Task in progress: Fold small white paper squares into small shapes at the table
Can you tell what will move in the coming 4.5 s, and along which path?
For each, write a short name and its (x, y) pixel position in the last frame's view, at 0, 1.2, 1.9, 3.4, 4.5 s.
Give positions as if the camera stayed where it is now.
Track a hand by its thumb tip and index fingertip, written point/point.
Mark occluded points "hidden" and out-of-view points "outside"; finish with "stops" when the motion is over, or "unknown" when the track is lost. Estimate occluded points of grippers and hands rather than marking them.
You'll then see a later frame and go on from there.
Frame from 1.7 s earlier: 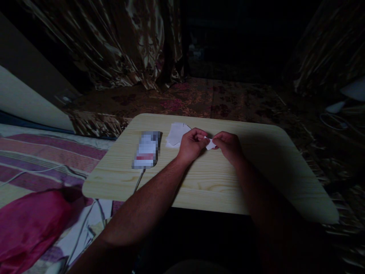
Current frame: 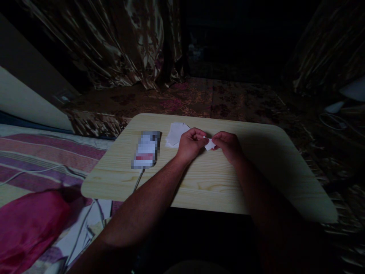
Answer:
left hand: (209, 140)/(205, 137) (211, 141)/(207, 135) (212, 141)/(208, 136) (213, 145)/(209, 138) (214, 147)/(211, 137)

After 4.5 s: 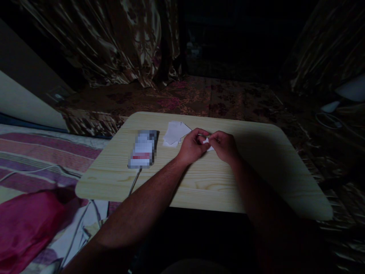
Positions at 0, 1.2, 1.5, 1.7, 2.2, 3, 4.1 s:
left hand: (212, 146)/(209, 136) (208, 138)/(204, 139) (209, 140)/(204, 139) stops

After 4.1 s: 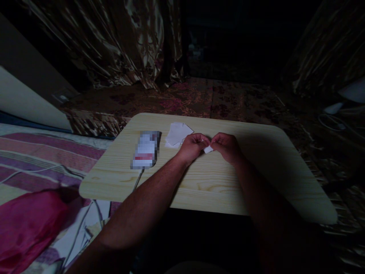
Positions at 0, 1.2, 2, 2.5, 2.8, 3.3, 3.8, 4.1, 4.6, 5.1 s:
small folded white paper: (208, 148) (209, 147) (209, 146) (209, 146) (209, 146) (209, 146) (209, 145) (209, 142) (208, 139) (211, 145)

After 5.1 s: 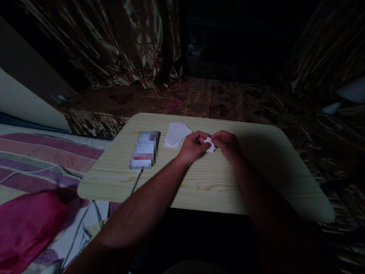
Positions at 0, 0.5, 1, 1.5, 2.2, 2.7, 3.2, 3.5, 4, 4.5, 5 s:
left hand: (212, 145)/(209, 139) (210, 145)/(206, 135) (212, 146)/(207, 137) (209, 144)/(209, 139) (207, 142)/(206, 141) (206, 143)/(205, 140) (206, 143)/(204, 140) (208, 143)/(205, 139) (208, 141)/(204, 134) stops

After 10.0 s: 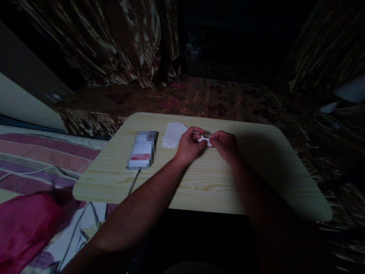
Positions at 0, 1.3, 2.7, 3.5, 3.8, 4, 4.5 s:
left hand: (208, 143)/(204, 133) (210, 145)/(206, 134) (210, 142)/(205, 142) (210, 144)/(206, 145) stops

